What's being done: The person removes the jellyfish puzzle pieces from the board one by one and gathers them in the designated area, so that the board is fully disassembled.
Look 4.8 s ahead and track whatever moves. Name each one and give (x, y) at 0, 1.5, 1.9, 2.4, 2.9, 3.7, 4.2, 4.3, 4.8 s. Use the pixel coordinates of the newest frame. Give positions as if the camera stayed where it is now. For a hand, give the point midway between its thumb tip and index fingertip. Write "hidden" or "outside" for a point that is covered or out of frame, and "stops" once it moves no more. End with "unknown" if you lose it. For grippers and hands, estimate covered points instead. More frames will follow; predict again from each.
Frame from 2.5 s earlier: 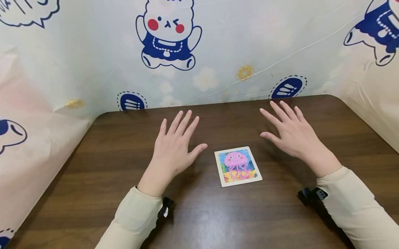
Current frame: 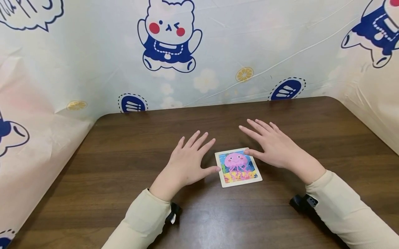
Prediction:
left hand: (212, 154) (213, 168) stops
right hand: (236, 140) (239, 165) (235, 167) (221, 166) (219, 168) (215, 166) (213, 165) (213, 163) (216, 160)

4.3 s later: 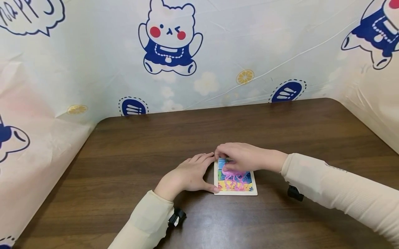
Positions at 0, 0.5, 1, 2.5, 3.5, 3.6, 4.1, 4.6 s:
blue and pink corner puzzle piece: (223, 164) (225, 164) (240, 150) (252, 127) stops
right hand: (214, 166) (218, 162) (233, 146) (242, 125) (221, 160) (220, 163) stops

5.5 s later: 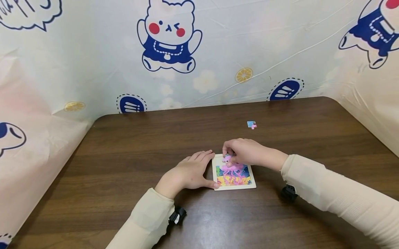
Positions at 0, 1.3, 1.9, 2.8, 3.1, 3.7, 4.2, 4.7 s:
pink jellyfish face puzzle piece: (229, 160) (235, 154) (258, 136) (266, 122) stops
right hand: (221, 161) (228, 155) (250, 136) (259, 121) (257, 121) (257, 120) (252, 127) (239, 145)

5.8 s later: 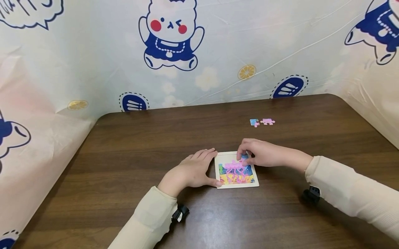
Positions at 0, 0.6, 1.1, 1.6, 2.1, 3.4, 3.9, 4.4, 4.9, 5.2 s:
blue corner puzzle piece with pink tab: (244, 158) (244, 157) (244, 156) (244, 156) (245, 155) (281, 128) (282, 122) stops
right hand: (235, 163) (235, 163) (234, 160) (233, 160) (234, 158) (272, 129) (272, 122) (272, 120) stops

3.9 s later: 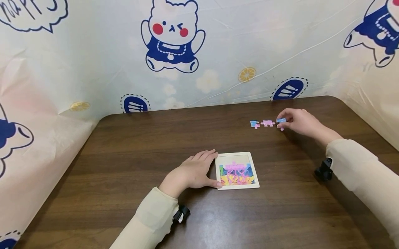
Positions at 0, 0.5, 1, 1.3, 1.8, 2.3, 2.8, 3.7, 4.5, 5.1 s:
right hand: (273, 123) (272, 122) (273, 122) (271, 120) (257, 127) (233, 141) (217, 161) (219, 171) stops

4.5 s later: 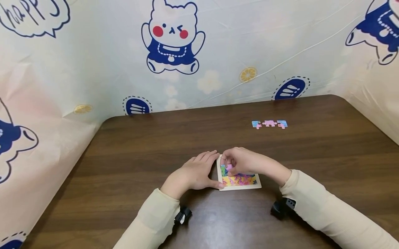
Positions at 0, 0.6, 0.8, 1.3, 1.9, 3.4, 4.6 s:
green and pink edge puzzle piece: (226, 169) (227, 168) (227, 168) (235, 154) (251, 138) (265, 132) (260, 133)
right hand: (221, 171) (222, 170) (221, 169) (227, 155) (243, 138) (260, 132) (255, 130)

